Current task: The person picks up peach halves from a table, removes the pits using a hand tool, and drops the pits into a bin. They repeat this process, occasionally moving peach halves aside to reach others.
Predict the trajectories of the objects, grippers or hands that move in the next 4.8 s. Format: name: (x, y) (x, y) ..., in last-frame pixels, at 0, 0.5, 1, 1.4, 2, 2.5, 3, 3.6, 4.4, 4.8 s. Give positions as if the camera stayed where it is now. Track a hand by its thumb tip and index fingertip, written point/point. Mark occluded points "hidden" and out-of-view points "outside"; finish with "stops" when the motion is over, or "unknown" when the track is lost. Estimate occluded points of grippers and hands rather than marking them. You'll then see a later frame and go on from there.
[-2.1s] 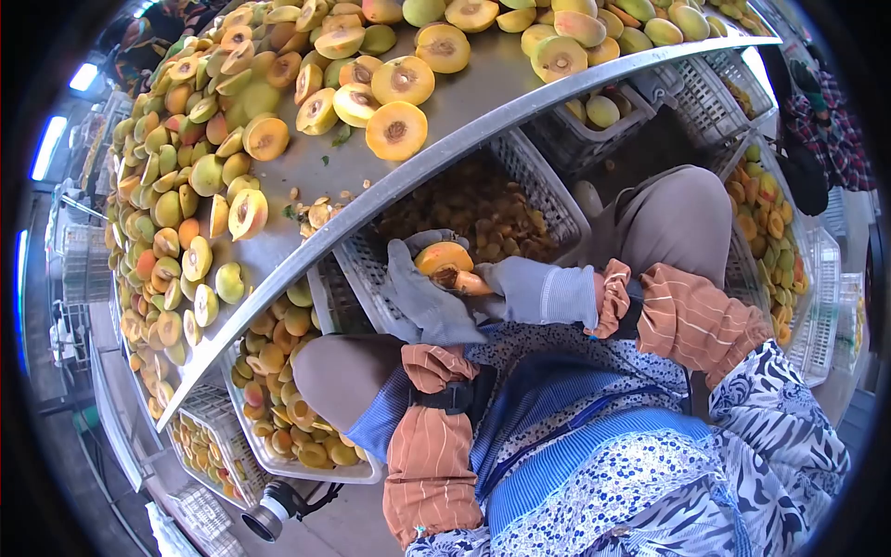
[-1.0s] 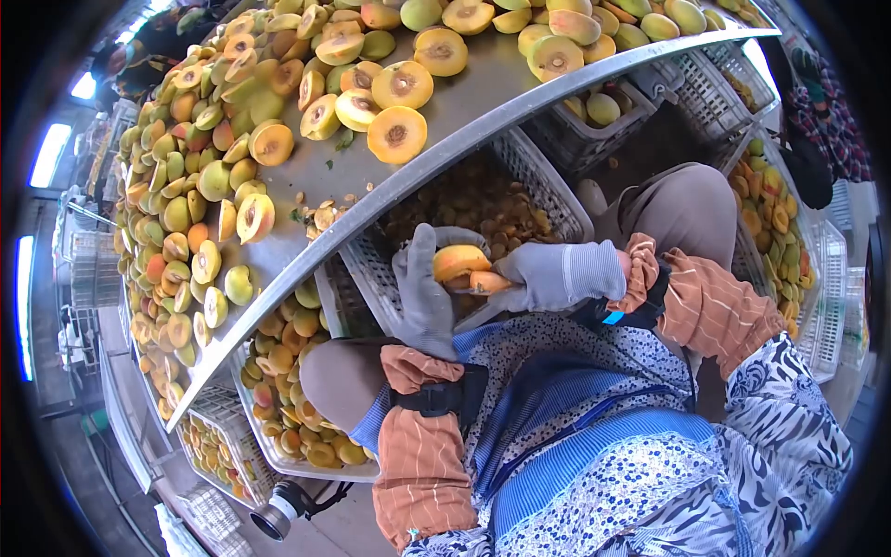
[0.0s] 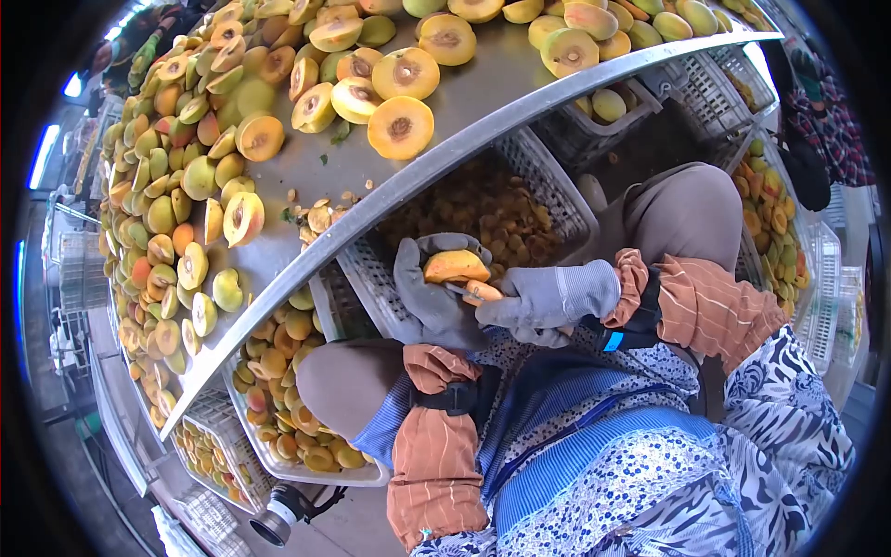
wooden-handled pitting tool: (482, 291) (478, 280) (476, 280) (480, 283) (481, 289) (484, 295) (483, 286) (496, 287) (511, 287) (500, 284)
orange peach half: (455, 267) (457, 258) (464, 260) (465, 261) (468, 264) (479, 270) (468, 259) (434, 246) (264, 455) hidden
left hand: (404, 245)/(454, 245) (412, 270)/(451, 260) (426, 239)/(461, 242) (418, 241)/(464, 245) (411, 235)/(464, 241) (436, 231)/(494, 257) (421, 228)/(471, 236) (385, 248)/(419, 220) (250, 465)/(245, 447) (259, 389)/(256, 379)
right hand: (480, 322)/(508, 337) (483, 296)/(488, 282) (470, 295)/(496, 319) (474, 293)/(496, 328) (474, 298)/(514, 316) (488, 300)/(533, 324) (482, 277)/(518, 311) (555, 254)/(554, 240) (518, 311)/(538, 292) (503, 309)/(524, 294)

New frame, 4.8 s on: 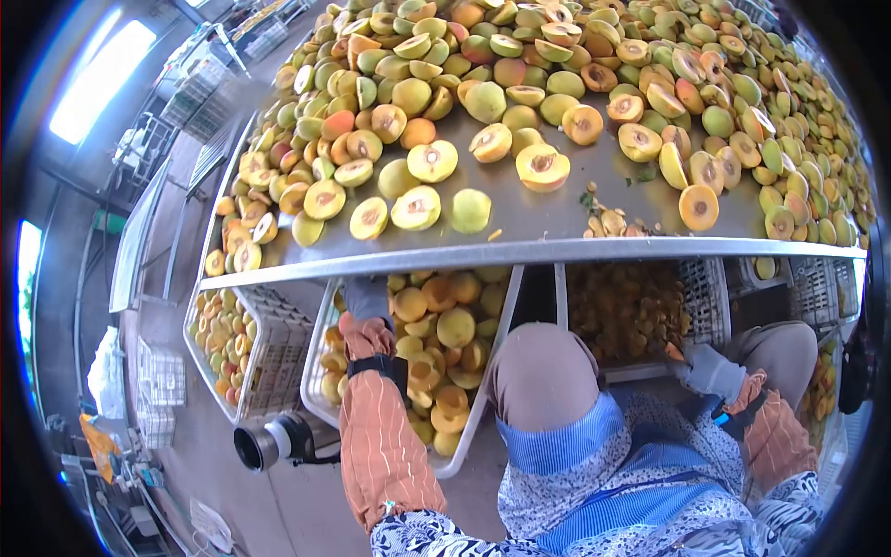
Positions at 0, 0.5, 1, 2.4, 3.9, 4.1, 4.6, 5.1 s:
wooden-handled pitting tool: (674, 351) (668, 344) (676, 346) (717, 317) (675, 340) (669, 339) stops
yellow peach half: (416, 207) (416, 207) (416, 207) (693, 302) (672, 316) (682, 313) (672, 315) (680, 315)
left hand: (386, 318)/(390, 306) (369, 313)/(380, 302) (381, 276)/(377, 275) (674, 284)/(673, 265) (655, 291)/(668, 296) (663, 291)/(673, 295) (652, 287)/(665, 293) (659, 294)/(669, 293)
right hand: (670, 369)/(682, 367) (671, 358)/(674, 362) (672, 358)/(682, 366) (713, 332)/(705, 344) (681, 363)/(685, 350) (669, 365)/(669, 347) (664, 364)/(663, 348) (667, 367)/(663, 364)

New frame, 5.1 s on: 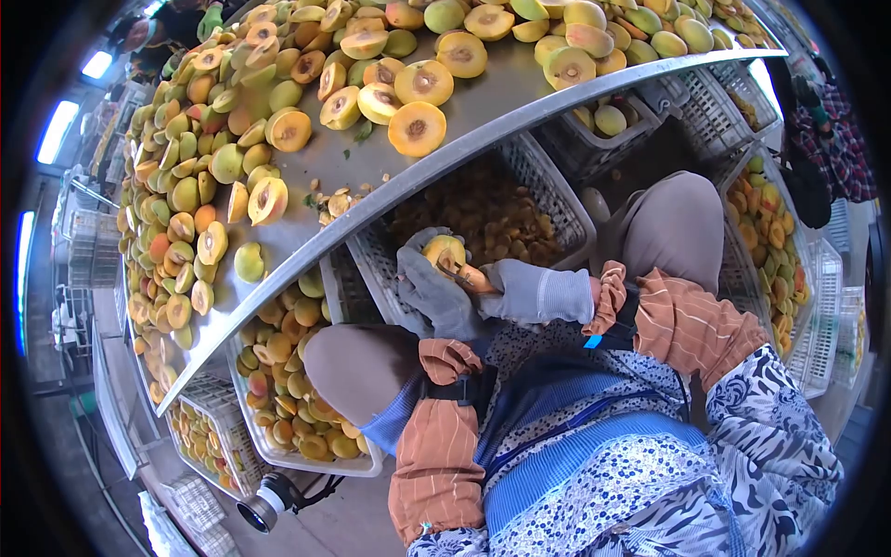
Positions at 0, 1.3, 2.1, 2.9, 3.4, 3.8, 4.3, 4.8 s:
wooden-handled pitting tool: (473, 278) (477, 274) (479, 260) (523, 233) (505, 254) (496, 268) (495, 269) (508, 240)
yellow peach half: (444, 255) (448, 248) (456, 243) (439, 244) (268, 398) hidden hidden hidden
yellow-green peach half: (202, 297) (202, 297) (202, 297) (202, 297) (202, 297) (202, 297) (254, 278) (389, 239)
left hand: (399, 251)/(431, 235) (402, 255)/(436, 226) (401, 225)/(451, 218) (399, 231)/(409, 224) (256, 393)/(253, 389) (267, 360)/(265, 370) (220, 276)/(205, 270) (332, 215)/(364, 194)
right hand: (480, 307)/(487, 302) (480, 305)/(496, 310) (481, 287)/(502, 301) (520, 254)/(528, 254) (507, 273)/(526, 280) (499, 287)/(523, 293) (497, 291)/(506, 289) (507, 270)/(513, 274)

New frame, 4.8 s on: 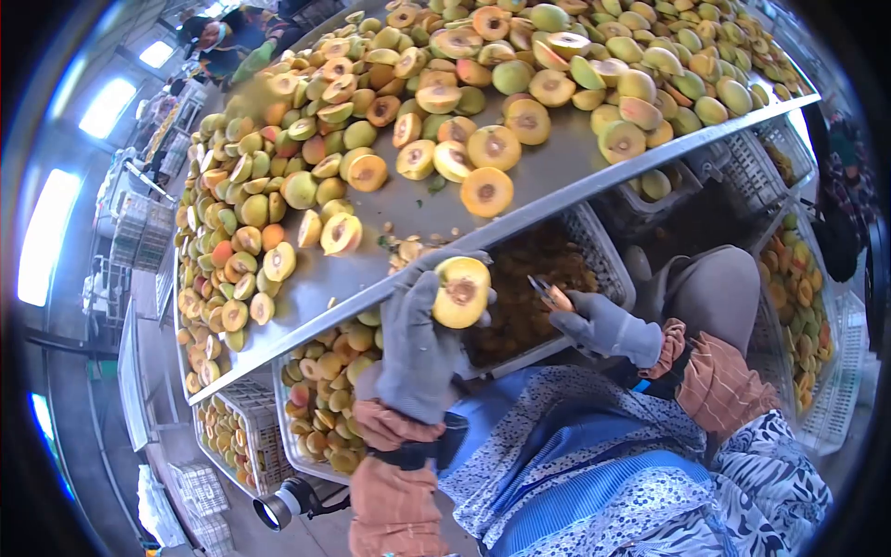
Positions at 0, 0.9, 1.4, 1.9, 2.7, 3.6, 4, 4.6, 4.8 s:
wooden-handled pitting tool: (557, 298) (543, 319) (540, 315) (533, 321) (533, 324) (545, 334) (540, 329) (534, 346) (536, 347)
yellow-green peach half: (461, 291) (511, 310) (511, 298) (511, 299) (511, 302) (527, 314) (531, 303) (544, 307) (544, 306)
left hand: (420, 269)/(445, 252) (474, 287)/(510, 291) (471, 285)/(509, 274) (477, 295)/(510, 286) (479, 293)/(510, 286) (493, 285)/(534, 300) (483, 285)/(512, 292) (487, 291)/(531, 304) (483, 290)/(531, 299)
right hand: (554, 324)/(559, 327) (547, 340)/(557, 323) (541, 340)/(547, 339) (536, 346)/(541, 328) (542, 345)/(544, 327) (545, 356)/(561, 355) (538, 350)/(557, 363) (538, 362)/(562, 376) (534, 361)/(555, 373)

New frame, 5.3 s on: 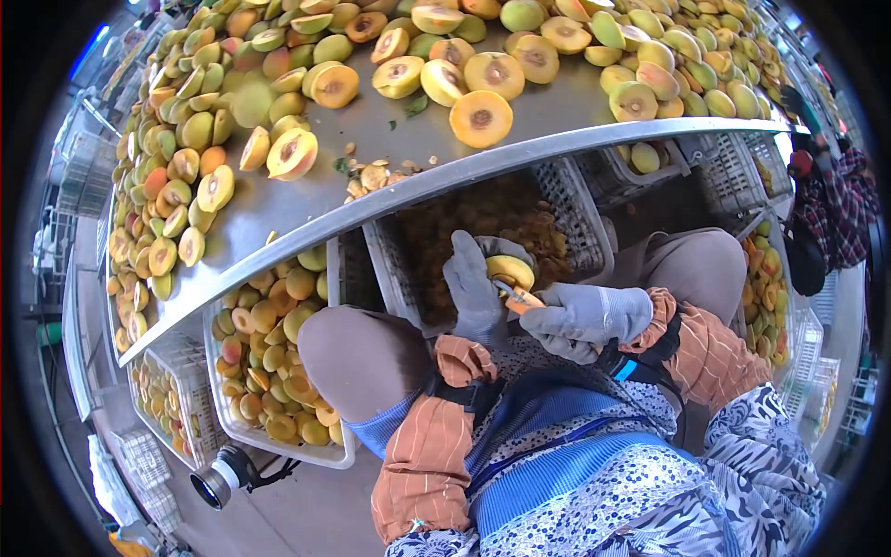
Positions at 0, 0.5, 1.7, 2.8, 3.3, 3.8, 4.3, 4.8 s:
wooden-handled pitting tool: (523, 301) (570, 257) (524, 303) hidden (526, 304) (516, 310) (529, 311) (529, 307)
yellow-green peach half: (510, 272) (479, 254) hidden hidden hidden hidden hidden hidden
pitted orange peach half: hidden hidden hidden hidden hidden hidden (279, 355) (254, 420)
left hand: (451, 234)/(511, 255) (440, 230)/(468, 227) (288, 281)/(271, 260) (252, 279)/(240, 264) (243, 258)/(236, 249) (316, 385)/(298, 366) (273, 354)/(263, 346) (247, 422)/(242, 415)
right hand: (521, 319)/(548, 332) (566, 268)/(578, 273) (520, 320)/(532, 323) (513, 322)/(519, 325) (517, 316)/(526, 322) (509, 324)/(515, 325) (523, 323)/(528, 331) (527, 320)/(531, 323)

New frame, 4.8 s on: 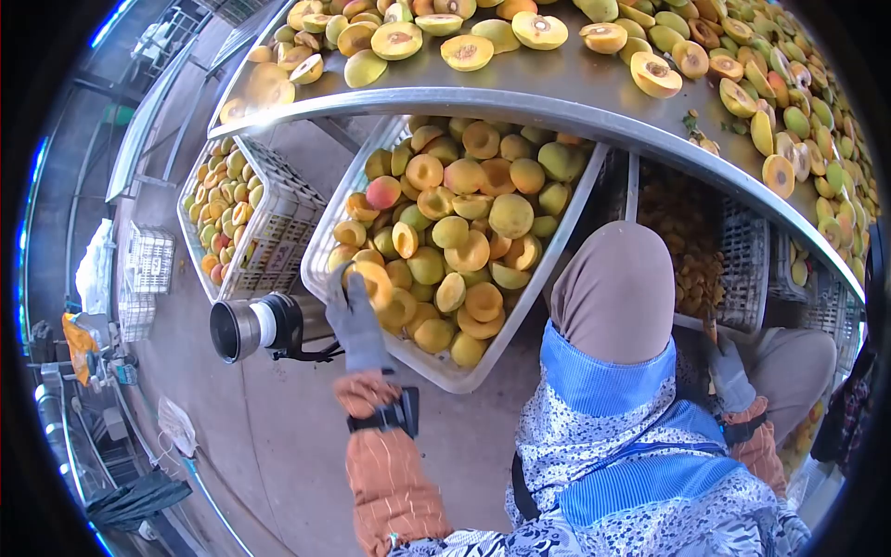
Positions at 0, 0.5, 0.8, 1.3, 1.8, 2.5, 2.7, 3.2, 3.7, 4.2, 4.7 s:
wooden-handled pitting tool: (710, 329) (708, 328) (714, 327) (725, 331) (721, 329) (725, 329) (724, 327) (725, 328) (730, 325) (740, 332) (739, 328)
left hand: (363, 281)/(354, 270) (375, 250)/(352, 229) (383, 253)/(363, 226) (408, 219)/(383, 187) (467, 291)/(449, 252) (392, 214)/(370, 206) (365, 210)/(348, 210) (361, 201)/(352, 197) (361, 240)/(349, 244) (480, 212)/(469, 174) (485, 176)/(456, 141)
right hand: (705, 338)/(701, 342) (705, 331)/(701, 340) (708, 332)/(704, 344) (718, 332)/(713, 344) (715, 335)/(712, 345) (719, 333)/(713, 343) (718, 331)/(714, 343) (717, 330)/(714, 342) (724, 328)/(720, 340) (735, 335)/(732, 348) (733, 329)/(729, 343)

